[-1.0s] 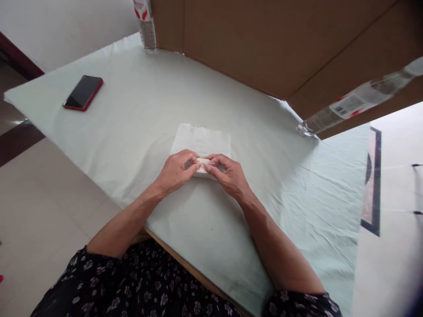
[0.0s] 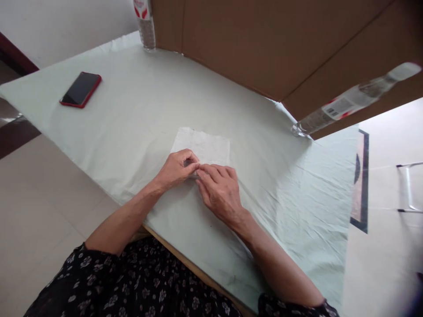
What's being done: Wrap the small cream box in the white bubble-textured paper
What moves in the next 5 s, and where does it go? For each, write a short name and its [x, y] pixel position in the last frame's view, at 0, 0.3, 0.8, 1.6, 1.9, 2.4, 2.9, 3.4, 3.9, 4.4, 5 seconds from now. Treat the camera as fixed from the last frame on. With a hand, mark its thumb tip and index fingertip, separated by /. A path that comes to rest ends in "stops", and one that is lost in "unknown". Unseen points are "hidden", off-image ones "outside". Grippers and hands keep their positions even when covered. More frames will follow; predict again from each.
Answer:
white bubble wrap sheet: [202, 152] [202, 152] [201, 153] [208, 149] [212, 151] [215, 161] [213, 158] [210, 155] [204, 151] stops
left hand: [199, 164]/[198, 166] [189, 165]/[192, 155] [174, 162]/[168, 153] [190, 161]/[189, 162] [195, 170]/[200, 171] [198, 170]/[201, 170] [200, 171]/[205, 169] [200, 171]/[205, 169] [198, 171]/[204, 156] [202, 168]/[201, 170] [203, 168]/[210, 164]
right hand: [202, 176]/[197, 172] [200, 174]/[194, 169] [199, 170]/[193, 166] [194, 170]/[193, 154] [201, 175]/[197, 153] [236, 181]/[241, 170] [217, 167]/[234, 153] [210, 162]/[222, 146] [207, 172]/[208, 150] [220, 163]/[215, 150] [217, 151]/[217, 148]

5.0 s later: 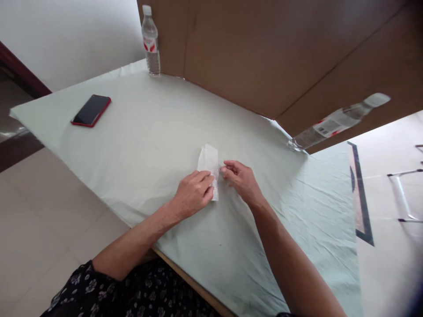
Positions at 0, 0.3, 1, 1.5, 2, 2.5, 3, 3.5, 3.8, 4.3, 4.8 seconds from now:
white bubble wrap sheet: [208, 170] [208, 171] [210, 183] [209, 195] [207, 186] [208, 185] [206, 185] [206, 186] [207, 186] [205, 187] [203, 186]
left hand: [208, 185]/[215, 180] [208, 185]/[215, 180] [206, 185]/[200, 166] [197, 197]/[206, 182] [206, 179]/[203, 181] [209, 184]/[208, 179] [206, 187]/[210, 175] [203, 188]/[210, 177] [203, 188]/[210, 176] [204, 182]/[207, 180] [203, 179]/[205, 178]
right hand: [221, 169]/[219, 164] [208, 159]/[212, 162] [213, 179]/[208, 183] [210, 205]/[205, 187] [215, 181]/[208, 181] [211, 189]/[208, 180] [208, 187]/[205, 180] [213, 162]/[209, 167] [213, 161]/[212, 166] [211, 172]/[211, 177] [213, 189]/[207, 185]

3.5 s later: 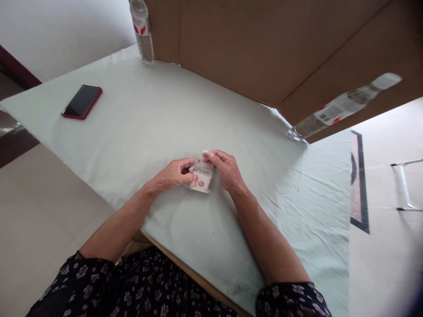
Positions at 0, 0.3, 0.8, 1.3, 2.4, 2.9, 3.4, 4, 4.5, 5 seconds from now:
small cream box with red logo: [200, 181] [201, 181] [200, 178] [198, 177] [206, 168] [206, 168] [206, 168] [206, 168] [206, 168] [203, 170]
white bubble wrap sheet: [201, 176] [201, 177] [199, 177] [198, 176] [205, 168] [205, 168] [205, 168] [205, 168] [205, 168] [203, 170]
left hand: [197, 178]/[205, 167] [197, 178]/[205, 166] [198, 172]/[202, 170] [197, 169]/[200, 169] [187, 166]/[192, 153] [175, 210]/[172, 187] [163, 238]/[162, 212] [159, 212]/[163, 198] [198, 175]/[204, 145] [193, 177]/[204, 149]
right hand: [207, 152]/[204, 157] [207, 151]/[207, 156] [205, 161]/[205, 167] [207, 179]/[202, 176] [224, 169]/[230, 152] [215, 206]/[218, 186] [179, 256]/[171, 234] [286, 229]/[283, 217] [207, 181]/[211, 148] [210, 175]/[210, 154]

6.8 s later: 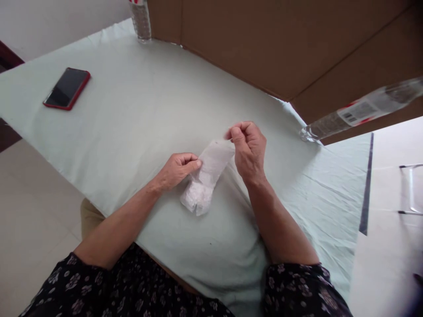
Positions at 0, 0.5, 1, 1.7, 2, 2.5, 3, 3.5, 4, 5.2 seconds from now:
small cream box with red logo: [198, 197] [198, 191] [196, 169] [196, 169] [196, 169] [196, 169] [253, 159] [261, 170] [261, 170] [193, 173]
white bubble wrap sheet: [206, 176] [200, 171] [202, 162] [197, 155] [193, 170] stops
left hand: [204, 162]/[201, 168] [195, 151]/[191, 157] [196, 165]/[186, 154] [161, 144]/[161, 134] [188, 157]/[189, 141] [179, 189]/[183, 175] [188, 200]/[184, 163] [189, 186]/[187, 157] [181, 198]/[176, 159] [177, 192]/[172, 158]
right hand: [237, 125]/[233, 132] [202, 160]/[207, 153] [220, 146]/[221, 152] [229, 141]/[230, 138] [211, 167]/[208, 151] [210, 187]/[207, 180] [246, 167]/[251, 151] [204, 185]/[204, 159] [201, 201]/[199, 161] [193, 181]/[185, 164]

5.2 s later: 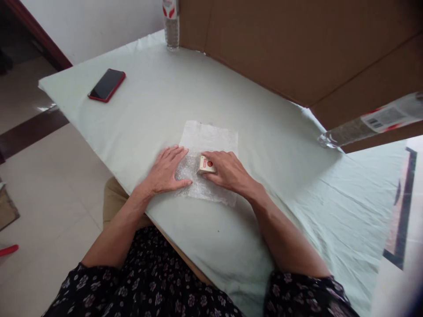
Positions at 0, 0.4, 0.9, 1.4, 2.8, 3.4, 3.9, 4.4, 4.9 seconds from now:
white bubble wrap sheet: [207, 161] [207, 161] [207, 161] [209, 153] [209, 154] [207, 154] [207, 154] [214, 152] [217, 153]
left hand: [191, 181]/[189, 150] [189, 179]/[189, 151] [185, 196]/[196, 180] [191, 173]/[195, 174] [207, 162]/[204, 166] [182, 162]/[181, 156] [188, 164]/[184, 160] [195, 159]/[193, 157] [202, 166]/[204, 158]
right hand: [206, 173]/[201, 156] [212, 172]/[207, 160] [212, 171]/[207, 159] [215, 188]/[215, 178] [225, 164]/[225, 161] [204, 174]/[198, 168] [203, 172]/[198, 168] [204, 174]/[199, 169] [213, 177]/[204, 176]

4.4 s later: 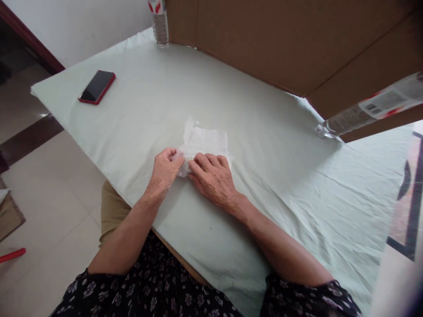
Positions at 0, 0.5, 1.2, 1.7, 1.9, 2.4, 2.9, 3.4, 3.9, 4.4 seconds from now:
white bubble wrap sheet: [204, 149] [206, 149] [209, 156] [209, 152] [208, 151] [202, 150] [202, 151] [201, 151] [201, 150] [200, 157]
left hand: [185, 157]/[183, 154] [191, 163]/[194, 154] [196, 164]/[200, 164] [198, 165]/[200, 166] [198, 164]/[201, 166] [198, 165]/[199, 153] [196, 165]/[206, 153] [198, 166]/[207, 162] [197, 165]/[207, 163] [195, 164]/[191, 142]
right hand: [194, 171]/[189, 166] [203, 173]/[195, 173] [217, 165]/[234, 149] [209, 159]/[225, 139] [203, 156]/[220, 138] [207, 170]/[206, 142] [212, 153]/[207, 151] [212, 142]/[211, 139] [199, 136]/[205, 138] [201, 144]/[205, 152]

